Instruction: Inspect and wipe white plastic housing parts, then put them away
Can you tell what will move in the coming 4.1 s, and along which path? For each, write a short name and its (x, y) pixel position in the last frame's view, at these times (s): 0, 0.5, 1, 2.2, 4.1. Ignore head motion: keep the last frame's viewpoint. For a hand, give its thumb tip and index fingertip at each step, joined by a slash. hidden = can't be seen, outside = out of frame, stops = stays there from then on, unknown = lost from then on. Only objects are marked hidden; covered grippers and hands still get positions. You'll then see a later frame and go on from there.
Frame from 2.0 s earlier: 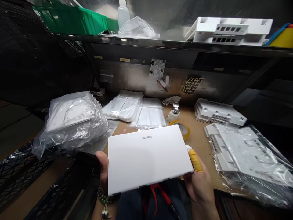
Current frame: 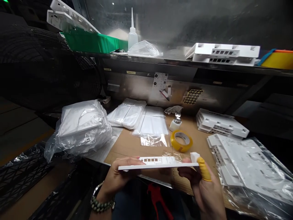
white plastic housing panel: (158, 164) (151, 157) (151, 158) (150, 150) (141, 171)
small white wiping cloth: (195, 157) (157, 163) hidden (165, 169) (179, 141)
left hand: (142, 171)/(144, 167) (146, 172)/(153, 164) (143, 171)/(151, 165) (136, 139)/(147, 137) (110, 164)/(120, 151)
right hand: (196, 160)/(191, 156) (160, 170)/(158, 165) (165, 161)/(162, 161) (166, 174)/(165, 167) (184, 147)/(182, 142)

